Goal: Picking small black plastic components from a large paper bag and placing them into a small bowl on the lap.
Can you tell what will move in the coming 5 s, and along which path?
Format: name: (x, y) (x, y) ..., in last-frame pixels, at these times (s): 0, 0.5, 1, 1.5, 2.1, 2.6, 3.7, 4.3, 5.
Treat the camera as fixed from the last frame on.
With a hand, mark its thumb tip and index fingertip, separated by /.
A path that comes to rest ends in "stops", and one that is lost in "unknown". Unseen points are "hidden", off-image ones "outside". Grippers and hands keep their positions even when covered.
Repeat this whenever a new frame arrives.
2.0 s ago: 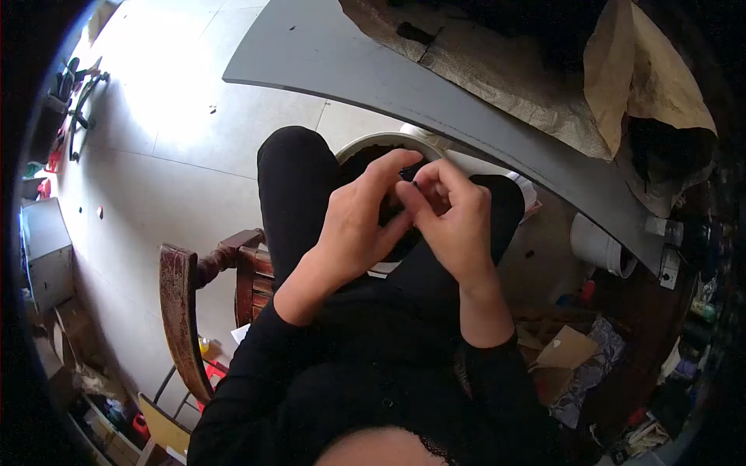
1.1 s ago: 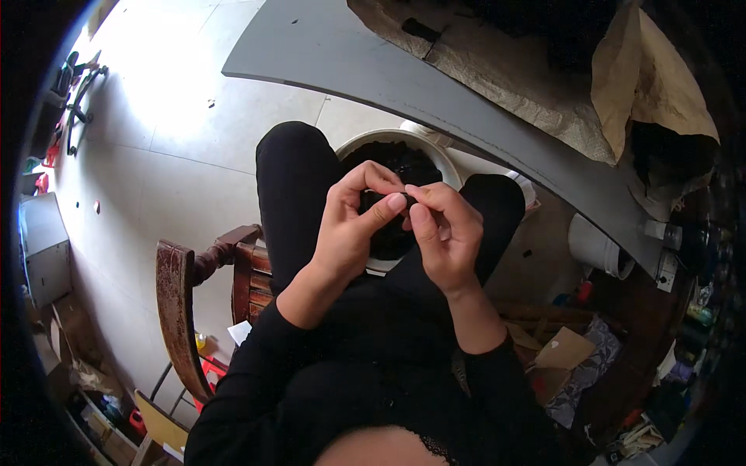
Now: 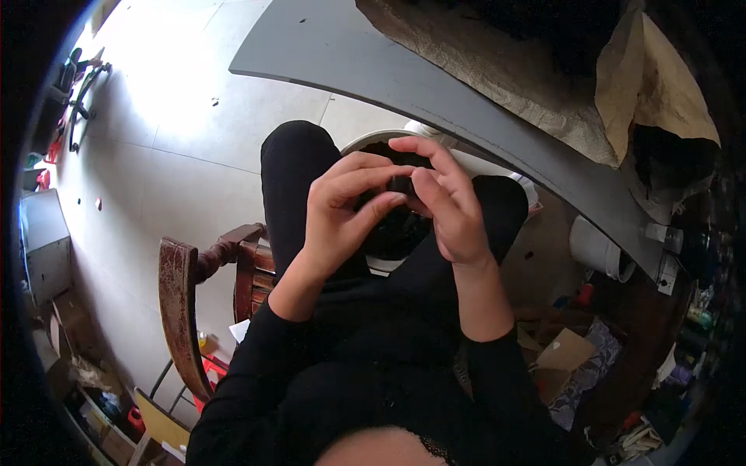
small black plastic component: (402, 184) (411, 182) (425, 182) (413, 191) (382, 167) (360, 194) hidden hidden hidden
small black plastic component: hidden hidden hidden hidden hidden (485, 63) (414, 201) (428, 224) (409, 218)
left hand: (398, 197)/(404, 170) (391, 185)/(395, 176) (416, 204)/(381, 141) (418, 200)/(411, 176) (389, 172)/(388, 164) (364, 172)/(369, 178) (417, 212)/(407, 200) (423, 249)/(433, 210) (404, 216)/(407, 208)
right hand: (424, 168)/(392, 154) (421, 183)/(417, 162) (446, 176)/(436, 166) (425, 198)/(426, 180) (469, 63)/(475, 33) (491, 75)/(495, 54) (419, 210)/(422, 200) (469, 197)/(451, 190) (435, 203)/(429, 194)

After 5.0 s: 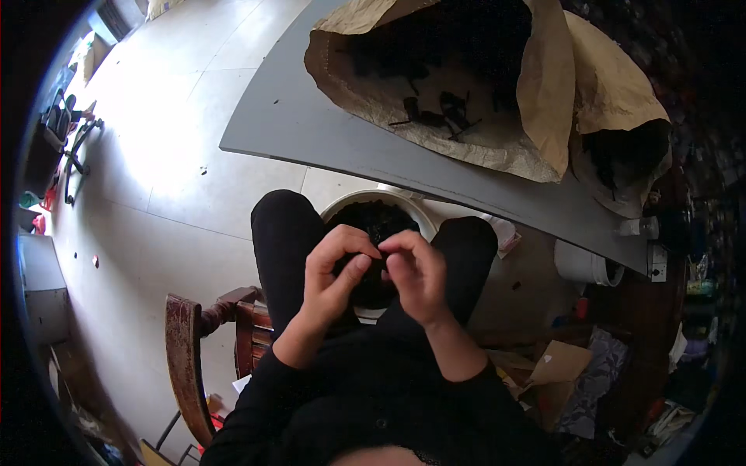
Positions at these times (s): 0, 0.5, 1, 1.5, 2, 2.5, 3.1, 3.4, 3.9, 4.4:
small black plastic component: (431, 119) (457, 111) (385, 241) (386, 248) (383, 247) (368, 249) (383, 260) (383, 252) (386, 258) hidden
left hand: (373, 262)/(374, 256) (355, 250)/(350, 263) (381, 248)/(382, 222) (383, 249)/(387, 242) (380, 253)/(387, 246) (369, 254)/(354, 216) (391, 275)/(369, 259) (393, 261)/(376, 248) (386, 261)/(372, 254) (356, 241)/(353, 220)
right hand: (397, 248)/(392, 241) (447, 116)/(453, 102) (396, 216)/(382, 217) (400, 230)/(396, 221) (394, 238)/(390, 228) (375, 237)/(382, 235) (397, 253)/(388, 244) (401, 252)/(393, 240) (397, 261)/(392, 245) (406, 107)/(410, 86)

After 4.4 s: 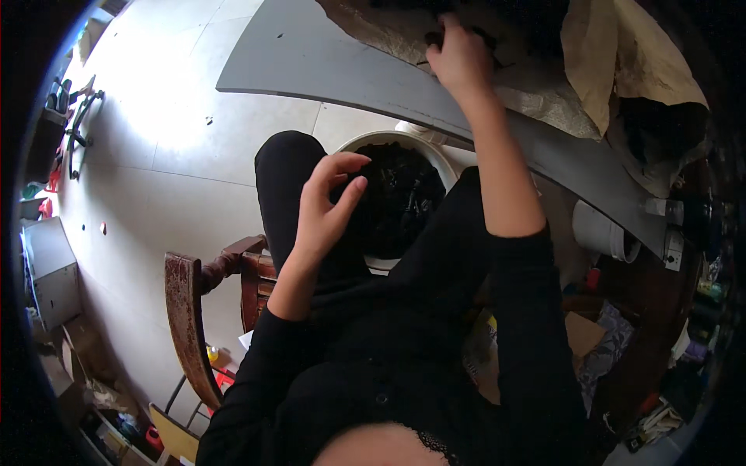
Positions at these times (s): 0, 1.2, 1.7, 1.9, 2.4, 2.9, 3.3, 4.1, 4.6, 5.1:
small black plastic component: (435, 41) (394, 197) (402, 205) (414, 197) hidden hidden hidden hidden hidden hidden
small black plastic component: (485, 56) (485, 56) (485, 56) (485, 56) (489, 54) (398, 159) (393, 193) (420, 211) (398, 197) hidden
left hand: (368, 185)/(366, 162) (398, 210)/(389, 197) (403, 219)/(395, 192) (405, 212)/(407, 188) (373, 195)/(377, 189) (409, 199)/(377, 179) (408, 205)/(387, 185) (407, 239)/(411, 190) (386, 207)/(388, 190) (382, 212)/(395, 171)
right hand: (427, 42)/(432, 21) (407, 197)/(403, 194) (431, 199)/(421, 179) (431, 197)/(421, 186) (488, 59)/(496, 53) (412, 149)/(408, 132) (412, 184)/(407, 178) (429, 177)/(403, 183) (421, 185)/(411, 175) (464, 46)/(466, 33)

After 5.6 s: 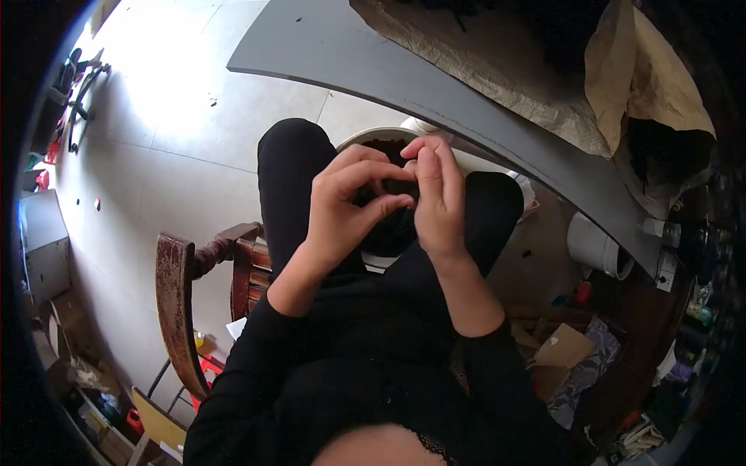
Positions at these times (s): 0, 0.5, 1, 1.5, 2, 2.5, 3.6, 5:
small black plastic component: (402, 186) (395, 178) (410, 183) (410, 186) (377, 154) (351, 168) hidden hidden
small black plastic component: hidden hidden hidden hidden hidden hidden (409, 107) (403, 191)
left hand: (405, 199)/(406, 170) (390, 188)/(394, 177) (400, 203)/(376, 158) (408, 191)/(402, 174) (377, 167)/(372, 163) (349, 179)/(349, 174) (355, 156)/(347, 121) (408, 208)/(406, 158)
right hand: (422, 151)/(407, 158) (411, 166)/(413, 160) (437, 166)/(414, 168) (425, 185)/(409, 169) (394, 154)/(391, 127) (415, 10)/outside (418, 76)/(415, 76) (402, 177)/(405, 177)

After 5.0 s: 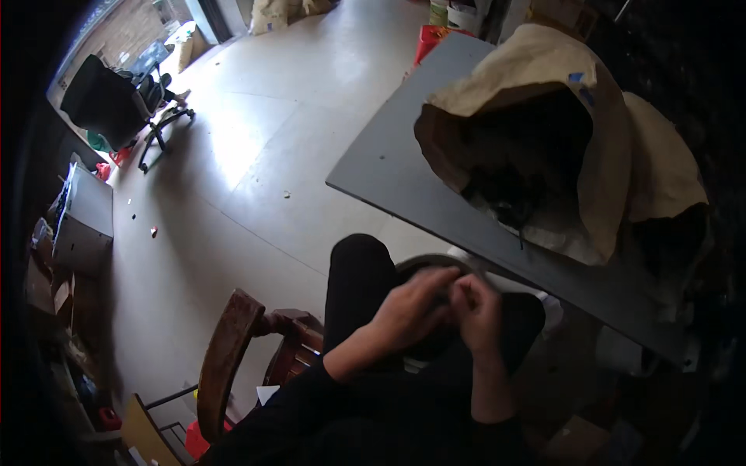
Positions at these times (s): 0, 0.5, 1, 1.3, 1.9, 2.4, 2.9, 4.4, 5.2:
small black plastic component: (446, 297) (445, 297) (447, 296) (418, 293) hidden hidden hidden hidden hidden
small black plastic component: hidden hidden hidden hidden (471, 281) (463, 296) (456, 292) hidden hidden
small black plastic component: hidden hidden hidden hidden (493, 221) (493, 221) (493, 221) (471, 277) (455, 293)
left hand: (449, 309)/(451, 273) (438, 306)/(429, 291) (448, 296)/(441, 292) (421, 269)/(433, 272) (461, 284)/(470, 270) (463, 297)/(466, 292) (458, 303)/(461, 262) (447, 284)/(444, 247) (445, 297)/(448, 284)
right hand: (446, 287)/(448, 287) (468, 286)/(451, 285) (451, 299)/(453, 285) (520, 233)/(527, 223) (512, 287)/(512, 255) (472, 288)/(466, 271) (470, 285)/(468, 290) (467, 280)/(462, 277) (455, 297)/(461, 287)

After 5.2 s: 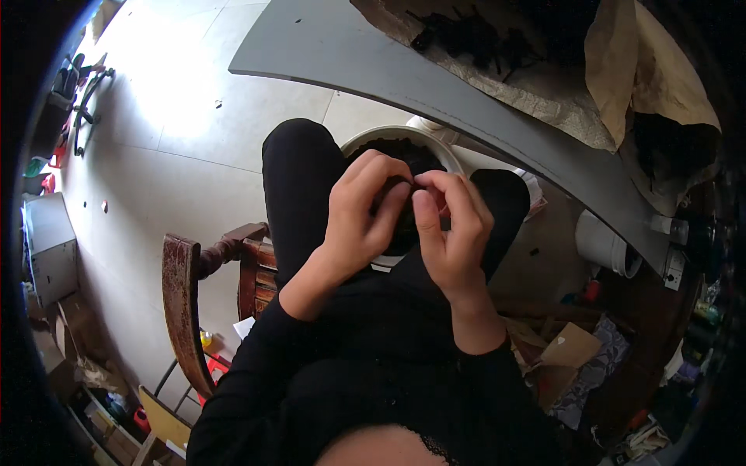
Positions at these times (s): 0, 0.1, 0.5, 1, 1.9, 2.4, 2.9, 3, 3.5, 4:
small black plastic component: (413, 188) (406, 179) (414, 190) (410, 196) (368, 196) hidden hidden hidden hidden hidden
small black plastic component: hidden hidden hidden hidden hidden (534, 67) (416, 164) (425, 189) (421, 208) (445, 232)
left hand: (403, 188)/(405, 171) (405, 196)/(411, 160) (403, 208)/(390, 184) (404, 191)/(398, 184) (377, 165)/(384, 159) (399, 160)/(406, 150) (412, 190)/(426, 136) (425, 208)/(424, 149) (418, 217)/(409, 202) (429, 242)/(442, 185)
right hand: (415, 189)/(424, 174) (407, 187)/(417, 178) (444, 180)/(421, 173) (417, 198)/(411, 176) (544, 49)/(546, 48) (539, 68)/(533, 64) (431, 191)/(431, 176) (455, 184)/(448, 169) (418, 220)/(426, 204) (467, 194)/(443, 194)

